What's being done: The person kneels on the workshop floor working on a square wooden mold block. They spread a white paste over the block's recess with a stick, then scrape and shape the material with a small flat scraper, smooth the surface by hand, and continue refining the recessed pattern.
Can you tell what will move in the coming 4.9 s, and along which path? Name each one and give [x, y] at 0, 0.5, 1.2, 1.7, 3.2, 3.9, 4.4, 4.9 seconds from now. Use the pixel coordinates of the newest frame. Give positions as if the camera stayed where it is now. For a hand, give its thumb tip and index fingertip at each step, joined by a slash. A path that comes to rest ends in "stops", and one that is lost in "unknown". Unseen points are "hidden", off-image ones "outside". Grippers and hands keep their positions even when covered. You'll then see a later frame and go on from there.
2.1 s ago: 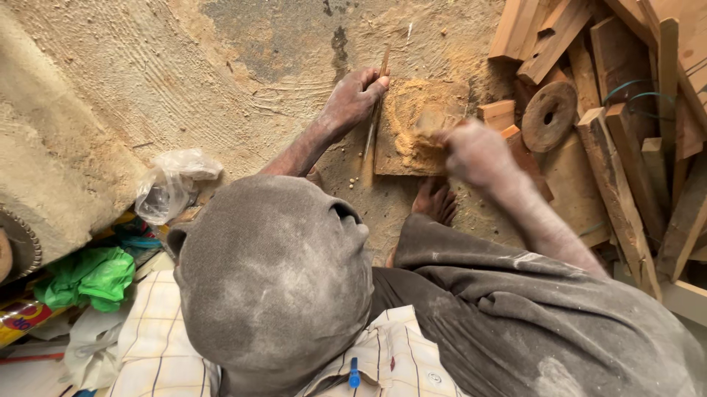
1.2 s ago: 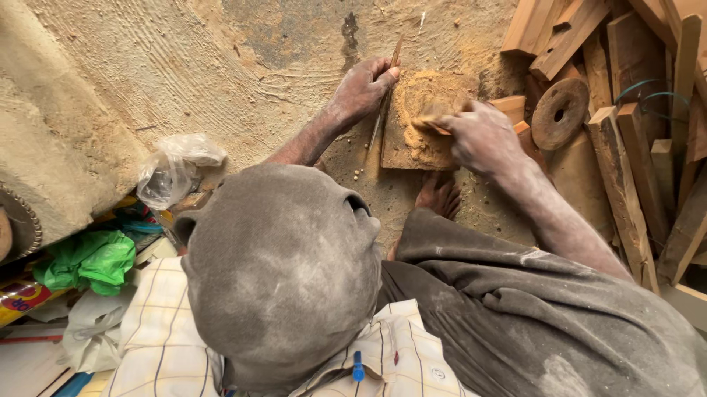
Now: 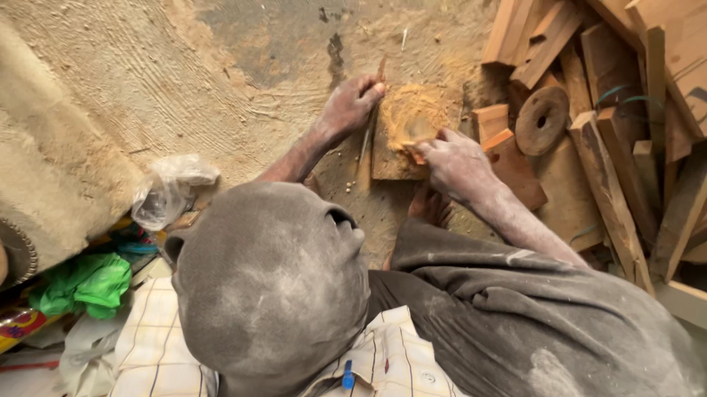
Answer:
flat metal scraper with orange-brown grip: [419, 150] [446, 111] [431, 107] [442, 120] [415, 111] [427, 154] [423, 164] [446, 153]
right hand: [434, 150]/[433, 149] [459, 116]/[447, 105] [451, 97]/[432, 91] [440, 128]/[424, 122] [441, 112]/[412, 107] [430, 162]/[419, 140] [429, 166]/[416, 159] [451, 158]/[443, 149]

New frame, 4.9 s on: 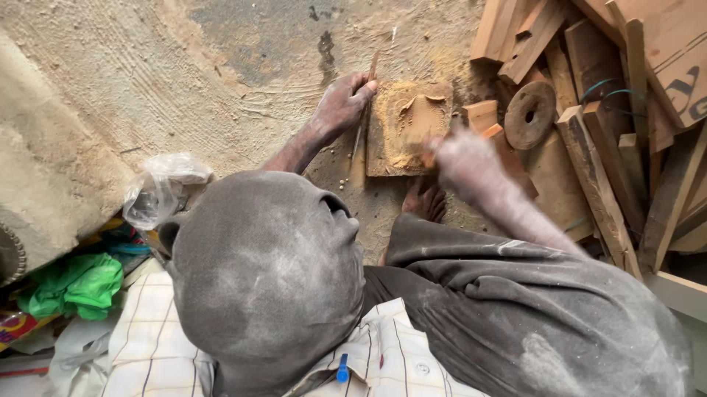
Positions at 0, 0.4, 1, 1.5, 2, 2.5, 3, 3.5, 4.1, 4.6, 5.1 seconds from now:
flat metal scraper with orange-brown grip: [435, 149] [426, 121] [419, 152] [450, 108] [424, 143] [446, 109] [434, 120] [422, 110] [426, 112] [423, 137] [411, 134]
left hand: [380, 79]/[376, 84] [372, 87]/[371, 99] [375, 82]/[372, 95] stops
right hand: [440, 154]/[432, 146] [446, 134]/[423, 124] [430, 145]/[421, 142] [462, 131]/[445, 113] [437, 145]/[412, 136] [447, 121]/[428, 108] [435, 135]/[423, 124] [444, 98]/[420, 86] [439, 118]/[423, 107] [426, 141]/[416, 122] [418, 143]/[399, 140]

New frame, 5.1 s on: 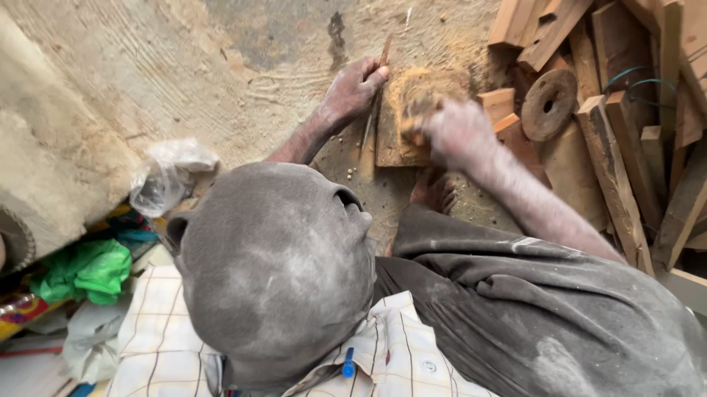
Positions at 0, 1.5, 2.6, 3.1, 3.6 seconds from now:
flat metal scraper with orange-brown grip: [423, 122] [438, 103] [438, 117] [448, 152] [444, 133]
right hand: [430, 132]/[410, 128] [445, 99]/[434, 98] [457, 120]/[437, 108] [453, 155]/[439, 130] [462, 50]/[457, 41]

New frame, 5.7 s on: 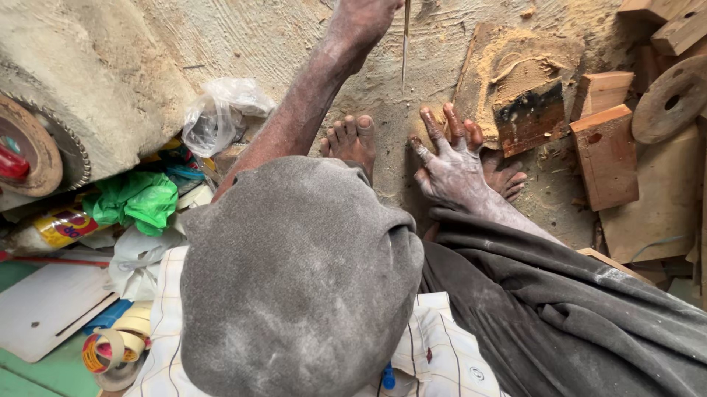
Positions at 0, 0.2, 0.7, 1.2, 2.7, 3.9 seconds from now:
thin wooden stick: [405, 22] [407, 22] [465, 57] [463, 58] [471, 41] [464, 61]
left hand: outside outside [482, 39]/[485, 38] [482, 35]/[477, 42] [492, 16]/[489, 21] [489, 33]/[495, 25]
right hand: [421, 173]/[412, 139] [432, 182]/[423, 164] [564, 66]/[541, 49] [565, 40]/[574, 29] [518, 108]/[527, 86] [539, 123]/[529, 96]

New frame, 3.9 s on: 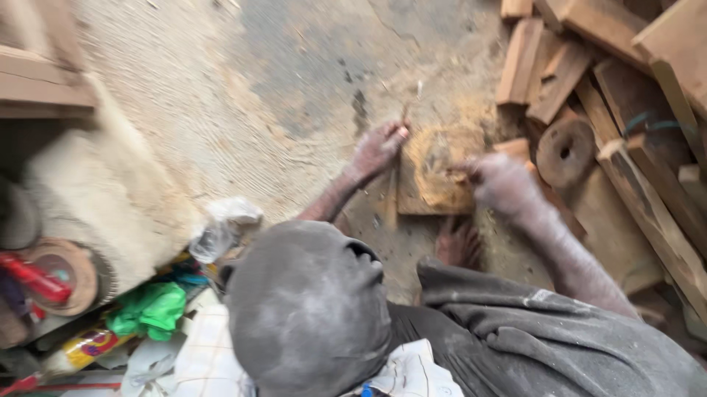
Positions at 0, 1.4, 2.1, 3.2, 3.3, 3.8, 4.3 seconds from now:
flat metal scraper with orange-brown grip: [461, 173] [443, 171] [451, 159] [466, 168] [466, 185] [480, 164] [452, 191]
left hand: [409, 130]/[414, 123] [409, 129]/[409, 132] stops
right hand: [470, 184]/[455, 165] [470, 177]/[439, 167] [469, 162]/[455, 159] [476, 176]/[456, 160] [487, 194]/[464, 173] [481, 164]/[486, 178] [466, 195]/[444, 182]

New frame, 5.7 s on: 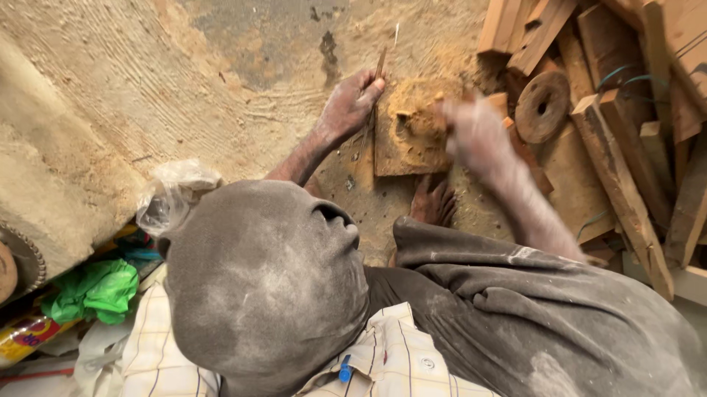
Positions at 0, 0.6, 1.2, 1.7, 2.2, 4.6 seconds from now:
flat metal scraper with orange-brown grip: [447, 115] [441, 118] [464, 122] [444, 170] stops
thin wooden stick: [373, 101] [373, 99] [371, 109] [388, 75] [475, 110] [411, 126]
left hand: [381, 80]/[381, 84] [379, 80]/[375, 90] [377, 84]/[374, 88] [395, 36]/[394, 51] [467, 118]/[471, 102] [402, 137]/[408, 126]
right hand: [435, 121]/[412, 108] [446, 123]/[425, 115] [461, 132]/[458, 120] [477, 151]/[480, 143] [508, 113]/[501, 104] [532, 270]/[551, 265]

